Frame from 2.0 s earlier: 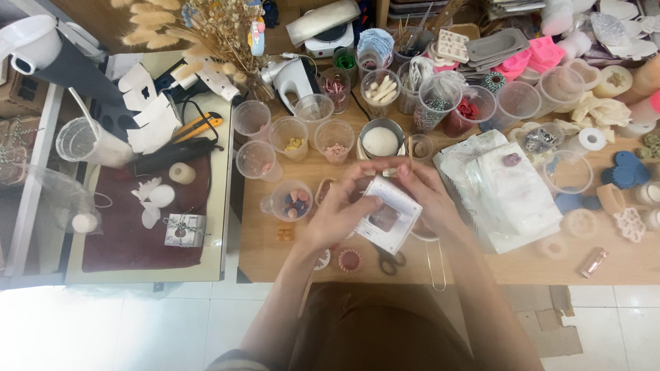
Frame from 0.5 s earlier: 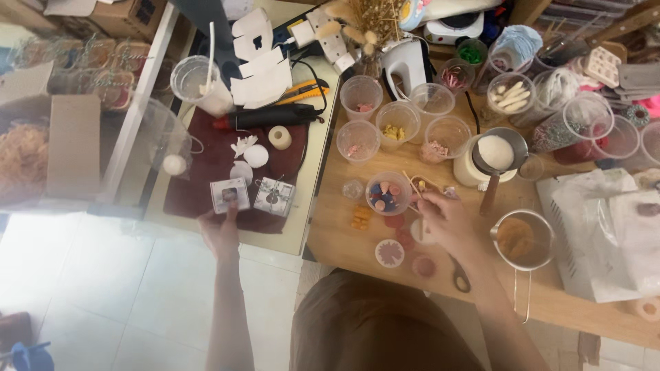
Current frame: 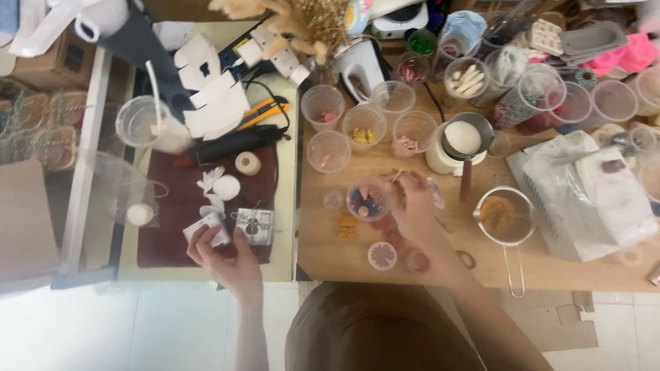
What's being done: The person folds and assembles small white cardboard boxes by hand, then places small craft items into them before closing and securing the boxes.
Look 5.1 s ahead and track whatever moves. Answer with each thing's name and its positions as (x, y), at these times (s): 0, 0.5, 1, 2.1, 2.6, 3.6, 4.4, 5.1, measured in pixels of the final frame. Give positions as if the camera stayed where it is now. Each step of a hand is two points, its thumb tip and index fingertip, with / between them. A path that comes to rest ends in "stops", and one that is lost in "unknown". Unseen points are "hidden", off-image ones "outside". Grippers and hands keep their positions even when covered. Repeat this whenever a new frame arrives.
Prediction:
length of green and white twine: hidden hidden hidden (520, 24) (648, 3) outside (573, 74) (551, 38)
bundle of green and white twine: (516, 107) (516, 107) (513, 102) (506, 66) (620, 61) (623, 70) (588, 75) (645, 58)
thin wooden stick tool: (397, 176) (449, 216) stops
left hand: (240, 231)/(220, 228) (350, 189)/(347, 188) (528, 154)/(523, 148) (524, 17)/(526, 30) outside outside (591, 67)/(584, 62) (508, 19)/(504, 29)
right hand: (389, 184)/(389, 181) (499, 158)/(501, 143) (519, 95)/(515, 92) outside (597, 82)/(580, 92) (638, 56)/(619, 57) (607, 68)/(599, 57) (657, 34)/(656, 29)

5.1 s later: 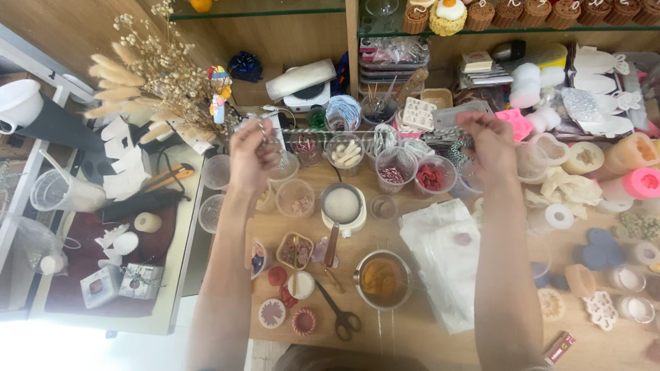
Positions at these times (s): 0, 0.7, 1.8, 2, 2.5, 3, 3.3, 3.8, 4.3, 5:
white cardboard box with window: (102, 286) (102, 286) (102, 286) (102, 286) (102, 286) (99, 294) (119, 291) (83, 286) (86, 238) (52, 227)
white window box with twine bow: (141, 281) (141, 281) (141, 281) (141, 281) (141, 281) (128, 272) (114, 256) stops
length of green and white twine: (356, 132) (309, 166) (109, 285) (66, 310) (107, 300) (107, 300) (107, 300) (107, 300) (99, 234) (70, 221)
bundle of green and white twine: (464, 144) (402, 123) (354, 178) stops
left hand: (270, 127)/(270, 134) (300, 149)/(300, 161) outside outside (51, 332)/(36, 307) (82, 315)/(71, 284) (99, 318)/(90, 276) (46, 316)/(46, 274) outside/(15, 219) outside
right hand: (463, 125)/(463, 122) (401, 99)/(398, 93) (218, 254)/(215, 252) (191, 279)/(197, 282) (134, 313)/(166, 289) (132, 295)/(141, 254) (140, 283)/(143, 237) (71, 291)/(74, 263) (76, 223)/(99, 215) (8, 225)/(48, 206)

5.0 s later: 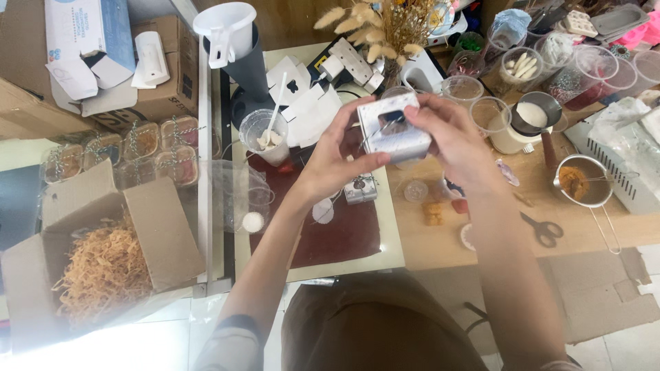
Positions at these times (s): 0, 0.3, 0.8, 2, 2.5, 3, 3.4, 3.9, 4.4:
white cardboard box with window: (394, 128) (418, 101) (415, 153) (411, 149) (402, 176) (383, 227) (363, 226) (365, 232) (369, 230)
length of green and white twine: (388, 128) (406, 100) (404, 154) (406, 151) (397, 177) (381, 218) (359, 223) (334, 229) (367, 223)
left hand: (389, 161)/(374, 97) (411, 136)/(395, 69) (421, 194)/(398, 119) (427, 186)/(395, 126) (414, 213)/(397, 152) (374, 261)/(365, 204) (358, 249)/(345, 212) (317, 230)/(313, 219) (342, 211)/(352, 214)
right hand: (410, 110)/(402, 102) (443, 79)/(431, 75) (437, 135)/(429, 129) (395, 177)/(411, 153) (403, 208)/(415, 178) (393, 224)/(396, 226) (377, 226)/(382, 233) (375, 239)/(387, 236) (385, 231)/(399, 222)

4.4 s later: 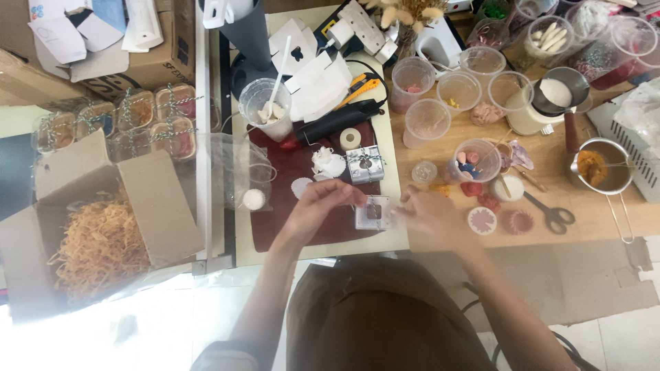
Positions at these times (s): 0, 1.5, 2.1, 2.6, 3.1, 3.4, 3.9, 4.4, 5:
length of green and white twine: (373, 203) (383, 189) (386, 193) (381, 193) (380, 207) (374, 208) stops
left hand: (349, 191)/(360, 195) (374, 200)/(376, 197) (380, 209)/(380, 205) (372, 208)/(377, 202) (329, 209)/(328, 208) (326, 215)/(330, 193) (360, 206)/(365, 196) (361, 215)/(353, 207) (350, 215)/(353, 215)
right hand: (393, 212)/(408, 203) (394, 179)/(389, 187) (383, 197)/(371, 186) (388, 199)/(383, 188) (443, 204)/(443, 201) (414, 208)/(410, 193) (388, 212)/(388, 196) (376, 209)/(382, 200) (377, 204)/(390, 200)

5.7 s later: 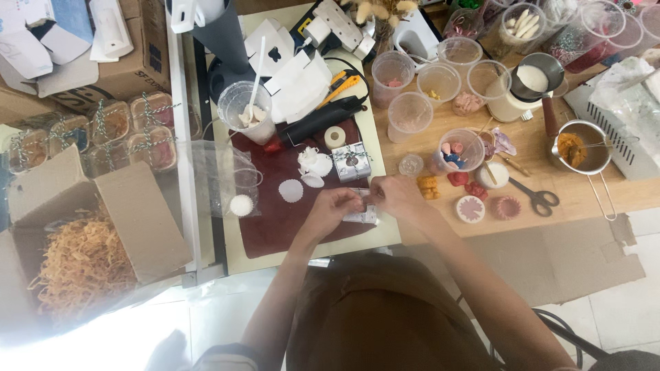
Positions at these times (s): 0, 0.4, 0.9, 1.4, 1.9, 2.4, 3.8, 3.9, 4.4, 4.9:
left hand: (361, 202)/(364, 203) (360, 207)/(364, 201) (362, 204)/(364, 199) (362, 201)/(361, 201) (361, 204)/(357, 206) (364, 206)/(363, 202) (353, 219)/(355, 201) (353, 222)/(354, 212) (352, 216)/(362, 202) (356, 216)/(363, 201)
right hand: (369, 201)/(376, 196) (366, 205)/(368, 203) (362, 195)/(360, 196) (369, 201)/(366, 198) (367, 206)/(359, 193) (372, 202)/(371, 198) (390, 202)/(386, 194) (389, 207)/(384, 199) (373, 223)/(368, 214) (402, 226)/(394, 222)

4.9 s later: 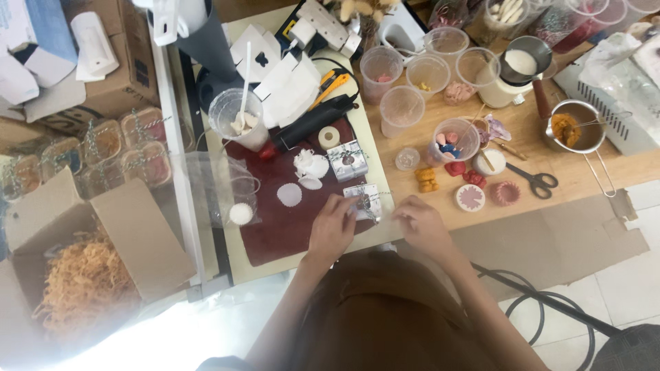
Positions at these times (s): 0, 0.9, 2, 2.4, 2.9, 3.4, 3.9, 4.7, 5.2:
white cardboard box with window: (363, 202) (365, 206) (365, 206) (379, 201) (337, 237) (24, 234) (91, 131) hidden hidden
white window box with twine bow: (346, 161) (346, 161) (346, 161) (346, 161) (346, 161) (359, 145) (103, 119) hidden hidden
length of green and white twine: (366, 199) (366, 205) (366, 205) (380, 199) (334, 235) (25, 232) (93, 130) hidden hidden
left hand: (354, 214)/(360, 199) (431, 366)/(443, 337) outside/(542, 350) (397, 225)/(373, 181) (355, 258)/(320, 220) (55, 267)/(5, 208) (102, 158)/(62, 113) (482, 263)/(518, 196) outside
right hand: (401, 220)/(392, 217) (411, 252)/(410, 247) (461, 280)/(455, 270) (475, 297)/(471, 284) (413, 223)/(411, 210) (344, 158)/(364, 135) (87, 147)/(103, 95) (465, 221)/(469, 210) (588, 232)/(586, 223)

